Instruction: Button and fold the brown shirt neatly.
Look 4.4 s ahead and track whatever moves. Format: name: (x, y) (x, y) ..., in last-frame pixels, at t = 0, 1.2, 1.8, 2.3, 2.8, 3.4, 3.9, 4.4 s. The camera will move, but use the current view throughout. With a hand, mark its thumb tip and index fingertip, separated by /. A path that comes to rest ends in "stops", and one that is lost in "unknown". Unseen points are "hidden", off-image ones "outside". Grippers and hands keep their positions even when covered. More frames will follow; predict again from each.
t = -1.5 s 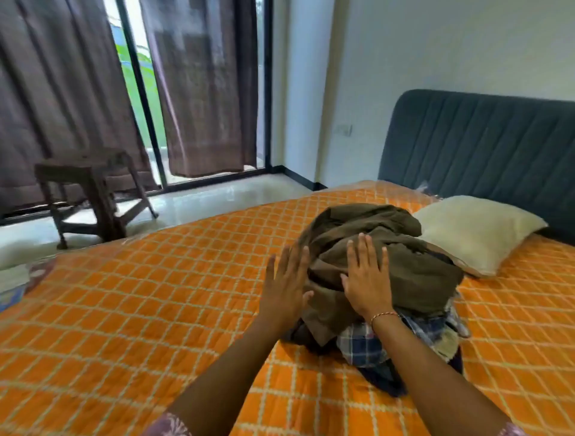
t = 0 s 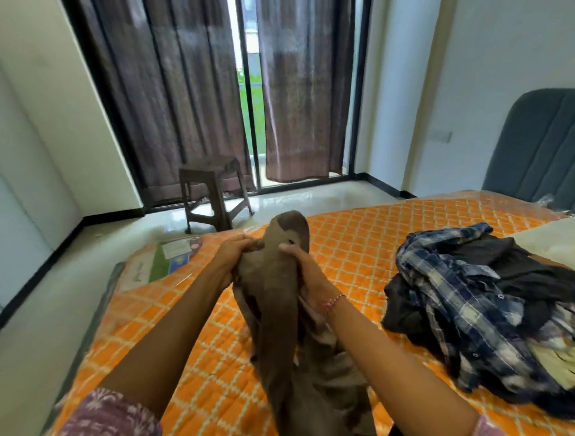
brown button-up shirt: (295, 328) (114, 299) (144, 311) (158, 303) (153, 250) (191, 303) (217, 341) hidden
left hand: (253, 244)/(257, 246) (31, 146)/(48, 153) (114, 184)/(112, 186) (76, 180)/(95, 177) (73, 121)/(73, 118) (185, 235)/(154, 193) (207, 381)/(211, 366) unknown
right hand: (272, 244)/(261, 252) (145, 204)/(143, 202) (135, 128)/(133, 135) (216, 159)/(211, 166) (193, 85)/(195, 106) (191, 228)/(200, 197) (251, 355)/(252, 349) unknown

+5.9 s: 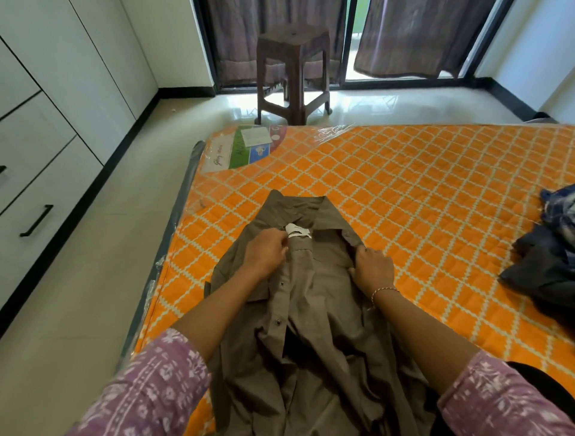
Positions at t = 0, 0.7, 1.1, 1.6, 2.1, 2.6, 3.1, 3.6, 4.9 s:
brown button-up shirt: (310, 319) (316, 317) (305, 316) (299, 318) (296, 320) (298, 321) (299, 320) (296, 325) (296, 316)
left hand: (286, 244)/(282, 247) (280, 265)/(270, 264) (278, 266)/(266, 270) (276, 266)/(266, 266) (270, 249)/(269, 244) (280, 244)/(281, 234) (280, 232)/(285, 226) (285, 231)/(288, 237) (282, 225)/(287, 236)
right hand: (352, 263)/(361, 255) (373, 260)/(373, 260) (322, 242)/(322, 239) (297, 251)/(298, 252) (288, 244)/(288, 240) (290, 241)/(288, 236) (286, 238)/(292, 244) (288, 233)/(291, 238) (291, 234)/(294, 240)

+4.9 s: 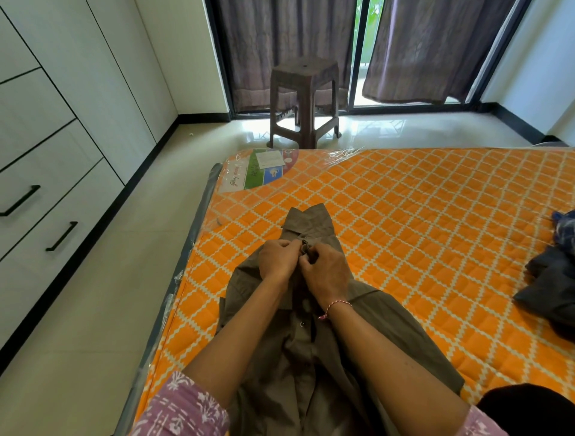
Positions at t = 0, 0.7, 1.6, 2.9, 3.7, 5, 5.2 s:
brown button-up shirt: (310, 333) (310, 336) (315, 342) (320, 350) (319, 347) (325, 347) (326, 351)
left hand: (296, 243)/(301, 254) (292, 253)/(294, 248) (292, 302)/(290, 305) (312, 282)/(312, 288) (315, 253)/(312, 283) (328, 293)/(323, 306) (326, 286)/(321, 301)
right hand: (305, 252)/(308, 258) (306, 251)/(306, 246) (339, 296)/(330, 297) (320, 290)/(315, 288) (315, 274)/(322, 291) (352, 297)/(346, 302) (354, 288)/(348, 287)

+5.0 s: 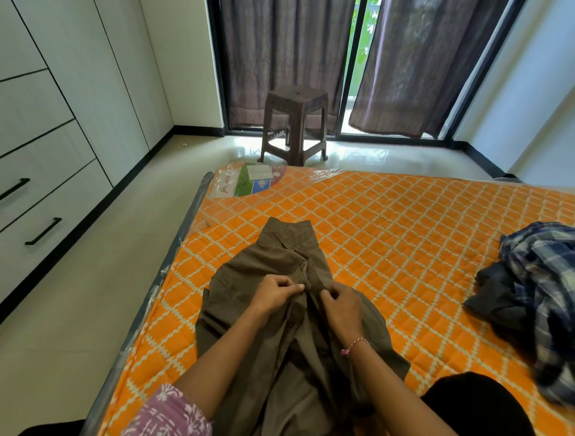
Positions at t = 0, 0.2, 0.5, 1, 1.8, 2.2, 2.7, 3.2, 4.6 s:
left hand: (302, 286)/(297, 296) (301, 279)/(296, 290) (309, 275)/(311, 284) (303, 271)/(302, 284) (306, 276)/(298, 288) (298, 270)/(293, 289) (293, 267)/(296, 283) (294, 276)/(292, 274) (294, 281)/(296, 282)
right hand: (323, 291)/(318, 295) (325, 282)/(320, 282) (307, 286)/(306, 280) (308, 280)/(304, 280) (316, 281)/(314, 279) (308, 283)/(304, 281) (297, 277)/(303, 287) (301, 265)/(304, 278) (323, 310)/(321, 318)

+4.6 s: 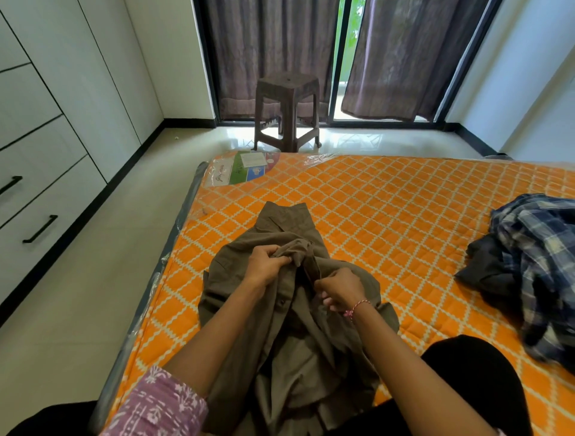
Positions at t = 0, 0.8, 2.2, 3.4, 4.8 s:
left hand: (291, 259)/(293, 259) (300, 251)/(300, 258) (293, 263)/(299, 239) (292, 254)/(293, 242) (281, 246)/(286, 245)
right hand: (320, 285)/(318, 292) (308, 259)/(305, 257) (309, 259)/(315, 239) (303, 254)/(305, 248) (305, 243)/(318, 235)

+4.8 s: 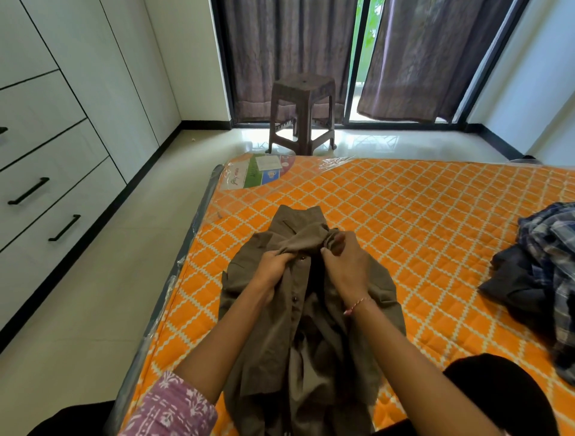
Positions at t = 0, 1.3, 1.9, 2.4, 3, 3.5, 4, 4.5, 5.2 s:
brown button-up shirt: (307, 316) (308, 324) (306, 323) (306, 323) (307, 322) (301, 319) (303, 318) (302, 324) (300, 334)
left hand: (296, 254)/(301, 253) (303, 256)/(310, 257) (314, 266)/(311, 255) (311, 258)/(308, 261) (306, 255)/(292, 236) (316, 264)/(312, 251) (328, 258)/(318, 247) (320, 258)/(314, 267) (270, 244)/(268, 245)
right hand: (321, 251)/(335, 244) (312, 291)/(310, 282) (320, 270)/(317, 273) (314, 267)/(318, 277) (316, 262)/(326, 275) (319, 227)/(320, 236) (329, 235)/(325, 238) (355, 278)/(361, 282) (342, 258)/(342, 261)

